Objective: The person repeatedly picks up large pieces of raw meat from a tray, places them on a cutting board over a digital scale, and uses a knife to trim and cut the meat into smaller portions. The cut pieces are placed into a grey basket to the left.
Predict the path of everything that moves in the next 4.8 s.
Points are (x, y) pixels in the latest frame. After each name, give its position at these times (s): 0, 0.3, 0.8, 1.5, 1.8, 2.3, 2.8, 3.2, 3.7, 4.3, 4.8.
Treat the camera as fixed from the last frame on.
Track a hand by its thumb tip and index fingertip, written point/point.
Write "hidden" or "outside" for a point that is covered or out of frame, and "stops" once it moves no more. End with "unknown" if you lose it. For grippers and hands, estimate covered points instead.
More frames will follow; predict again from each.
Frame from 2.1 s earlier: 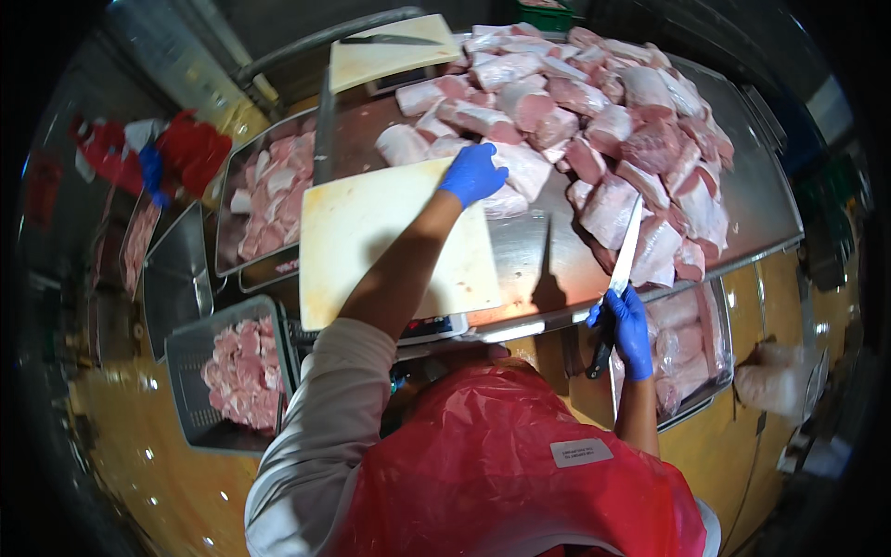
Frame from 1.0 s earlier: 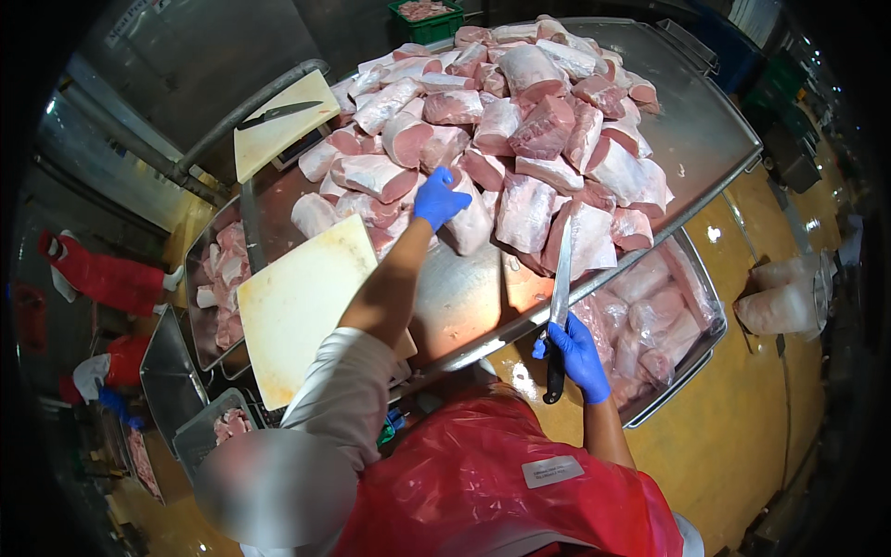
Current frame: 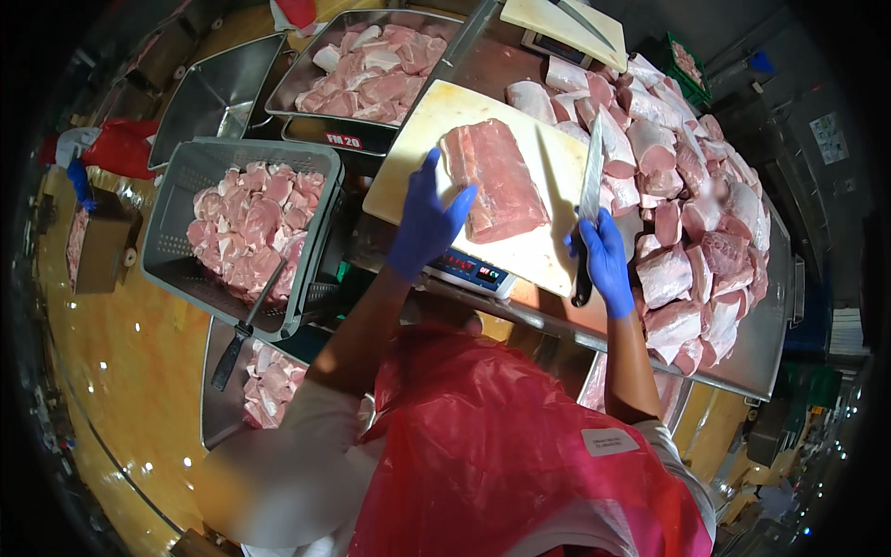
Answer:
black-handled butcher knife: (589, 209) (541, 196) (517, 221) (567, 303) (505, 202) (532, 285) (473, 219) (561, 307) (596, 300) (540, 234) (516, 268)
long pork loin piece: (494, 180) (496, 184) (508, 183) (505, 187) (510, 182) (513, 190) (513, 190) (513, 190) (519, 190) (540, 205) (541, 209)
thick round pork slice: hidden hidden hidden hidden (470, 217) (443, 213) (450, 242) (236, 179) hidden hidden hidden
left hand: (465, 193)/(437, 154) (524, 149)/(522, 127) (505, 235)/(492, 223) (457, 211)/(440, 197) (471, 216)/(451, 195) (433, 214)/(423, 193) (436, 239)/(441, 211) (229, 185)/(223, 175) (531, 205)/(507, 143) (494, 224)/(487, 216) (475, 225)/(473, 224)
right hand: (583, 222)/(579, 219) (537, 205)/(529, 199) (531, 269)/(536, 217) (592, 346)/(569, 295) (519, 256)/(508, 194) (561, 337)/(539, 284) (502, 270)/(477, 216) (577, 342)/(564, 295) (596, 322)/(601, 288) (534, 287)/(556, 229) (539, 315)/(521, 261)

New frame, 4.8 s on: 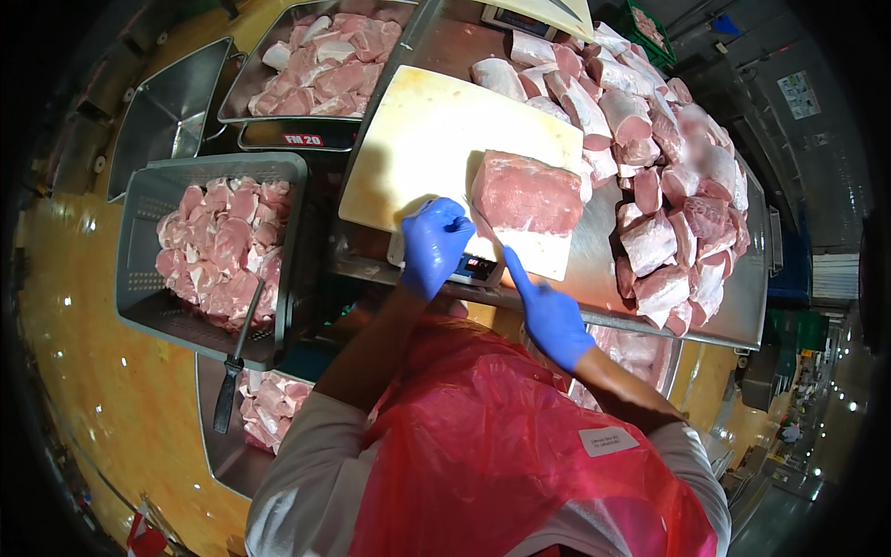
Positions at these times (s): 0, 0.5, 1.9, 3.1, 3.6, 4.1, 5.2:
black-handled butcher knife: (507, 256) (524, 262) (583, 212) (482, 210) (562, 290) (541, 201) (491, 251)
long pork loin piece: (528, 194) (526, 190) (498, 176) (493, 174) (497, 175) (492, 172) (479, 174)
small pork scrap: hidden hidden hidden (452, 219) (344, 200) hidden hidden
left hand: (460, 217)/(457, 217) (476, 233)/(474, 223) (479, 193)/(488, 169) (463, 217)/(455, 205) (329, 201)/(325, 203) (471, 176)/(464, 142) (416, 206)/(412, 204)
right hand: (535, 301)/(512, 249) (547, 319)/(530, 265) (578, 208)/(569, 211) (502, 253)/(504, 239) (579, 307)/(579, 298) (534, 201)/(528, 205) (531, 297)/(499, 250)

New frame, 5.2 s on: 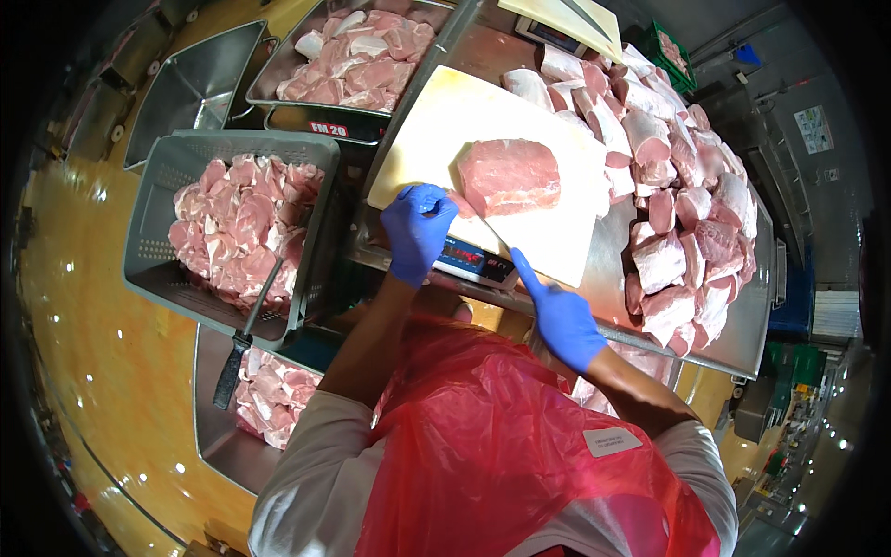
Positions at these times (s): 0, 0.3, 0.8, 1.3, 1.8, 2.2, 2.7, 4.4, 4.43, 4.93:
black-handled butcher knife: (512, 252) (520, 231) (525, 251) (583, 236) (578, 230) (570, 240) (511, 223) (514, 193) (511, 192) (529, 263)
left hand: (445, 201)/(441, 199) (461, 217)/(458, 201) (444, 214)/(445, 203) (245, 163)/(233, 149) (404, 121)/(407, 112) (455, 153)/(453, 141) (480, 180)/(472, 171) (482, 171)/(478, 166) (483, 171)/(477, 166) (485, 179)/(470, 159)
right hand: (547, 301)/(521, 252) (547, 289)/(526, 229) (566, 299)/(532, 254) (573, 266)/(601, 210) (567, 261)/(601, 204) (562, 273)/(590, 219) (509, 247)/(528, 186) (503, 206)/(521, 148) (502, 202)/(518, 144) (532, 289)/(540, 234)

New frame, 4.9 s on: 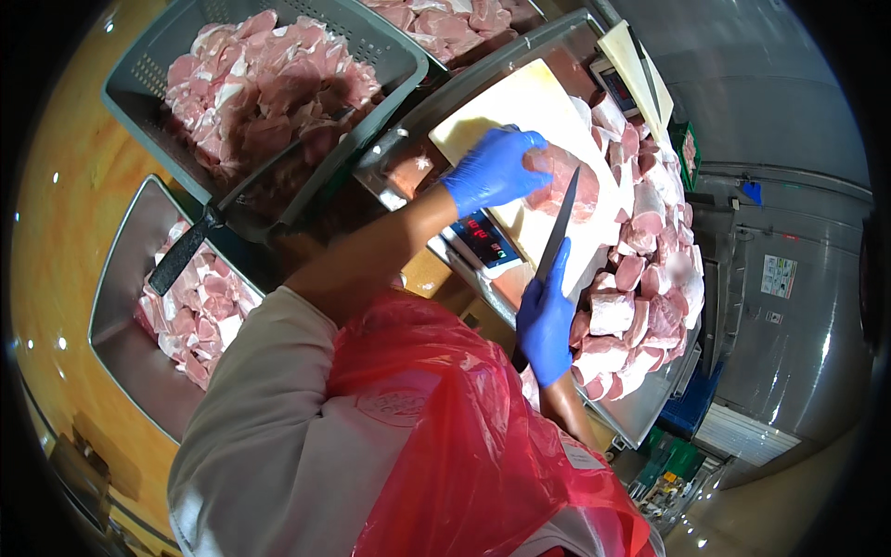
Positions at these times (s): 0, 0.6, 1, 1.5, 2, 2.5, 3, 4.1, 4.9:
black-handled butcher knife: (547, 262) (516, 219) (609, 274) (593, 201) (643, 297) (592, 356) (542, 386) (594, 314) (601, 265)
long pork loin piece: (561, 182) (560, 182) (560, 182) (568, 191) (559, 35) hidden hidden hidden hidden
short pork loin piece: (640, 240) (640, 240) (640, 240) (640, 240) (640, 240) (640, 240) (645, 238) (552, 181) (602, 187)
left hand: (543, 173)/(537, 149) (511, 157)/(507, 152) (348, 33)/(344, 23) (563, 177)/(561, 163) (536, 18)/(546, 16) (614, 203)/(621, 193) (622, 225)/(650, 214) (527, 144)/(536, 101) (577, 147)/(588, 138)
right hand: (536, 285)/(572, 243) (511, 266)/(532, 210) (599, 276)/(591, 282) (594, 191)/(583, 192) (650, 294)/(638, 270) (595, 356)/(586, 343) (543, 387)/(529, 378) (588, 317)/(581, 318) (597, 264)/(586, 262)

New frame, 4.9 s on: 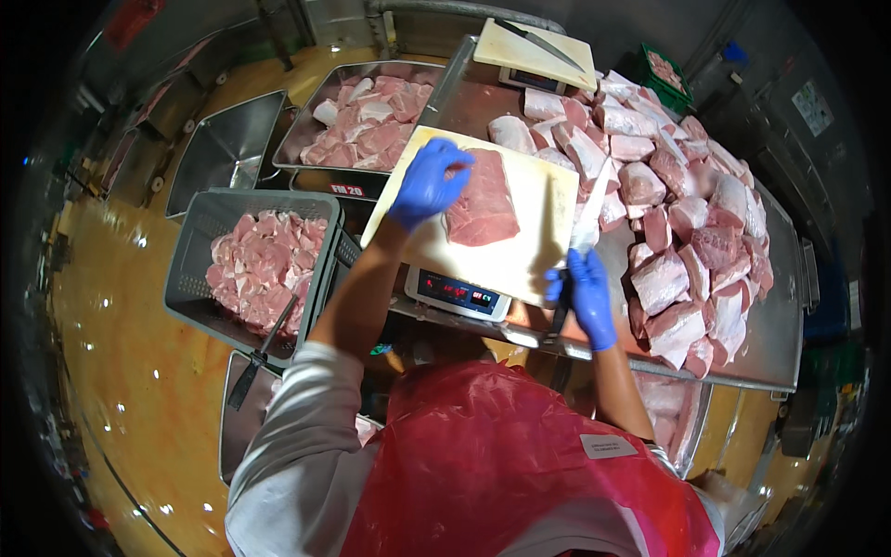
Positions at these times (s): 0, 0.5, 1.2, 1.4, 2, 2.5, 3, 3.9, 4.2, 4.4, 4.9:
black-handled butcher knife: (576, 251) (448, 209) (468, 236) (493, 244) (463, 235) (550, 281) (546, 221) (498, 257) (533, 268) (446, 209) (542, 285)
short pork loin piece: (479, 196) (465, 189) (449, 190) (449, 190) (449, 190) (449, 190) (470, 191) (477, 198) (477, 195) (478, 189) (466, 201)
thin pork strip: hidden hidden (451, 243) (456, 240) (433, 242) (348, 254) hidden hidden hidden hidden hidden
thin pork slice: hidden hidden hidden hidden hidden hidden hidden hidden (446, 242) (445, 233) (428, 242)
left hand: (466, 175)/(468, 161) (454, 243)/(452, 236) (448, 261)/(444, 258) (438, 252)/(434, 251) (425, 253)/(423, 237) (349, 257)/(341, 257) (497, 222)/(474, 160) (464, 245)/(460, 247) (437, 233)/(426, 227) (456, 239)/(443, 235) (425, 249)/(412, 255)
right hand: (569, 253)/(561, 257) (479, 246)/(452, 203) (508, 262)/(465, 232) (525, 263)/(487, 237) (497, 267)/(461, 224) (584, 304)/(552, 272) (544, 246)/(551, 200) (528, 289)/(495, 248) (574, 317)/(537, 269) (475, 254)/(450, 202) (583, 322)/(544, 284)

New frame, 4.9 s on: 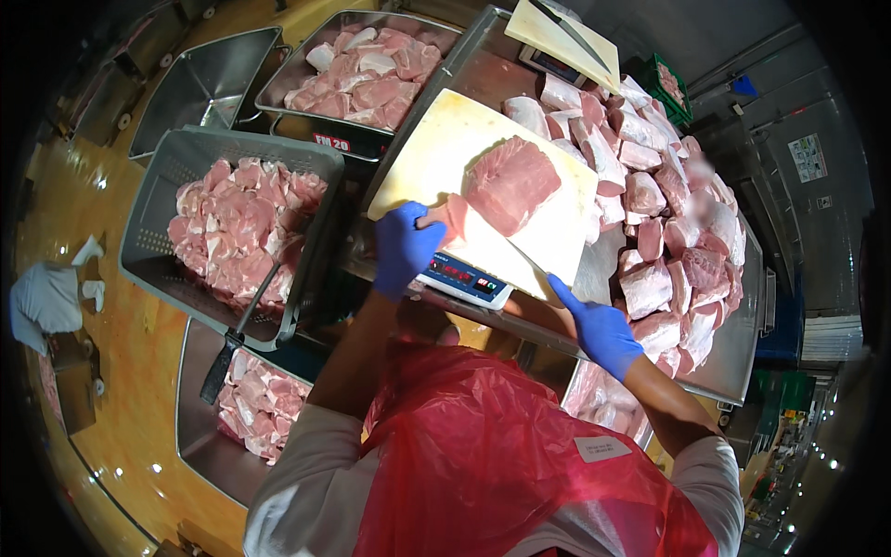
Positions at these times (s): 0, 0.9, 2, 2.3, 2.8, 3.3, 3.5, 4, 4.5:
black-handled butcher knife: (551, 280) (591, 283) (532, 266) (472, 212) (552, 270) (506, 256) (568, 292) (572, 199) (564, 248)
short pork loin piece: (511, 185) (511, 185) (506, 197) (500, 196) (503, 195) (503, 195) (503, 195) (503, 195) (509, 215)
thin pork slice: (445, 219) (201, 194) hidden hidden hidden hidden hidden hidden hidden
thin pork strip: hidden hidden hidden hidden (463, 236) (458, 236) (400, 227) hidden hidden
left hand: (441, 225)/(425, 230) (195, 202)/(185, 198) (476, 246)/(478, 231) (469, 246)/(468, 235) (455, 253)/(449, 234) (443, 248)/(441, 233) (391, 240)/(384, 233) (448, 185)/(443, 159) (468, 197)/(458, 182)
right hand: (585, 323)/(554, 280) (592, 314)/(597, 272) (534, 303)/(541, 262) (497, 264)/(481, 210) (585, 305)/(554, 264) (542, 292)/(511, 253) (602, 319)/(573, 290) (565, 193)/(584, 159) (554, 267)/(577, 222)

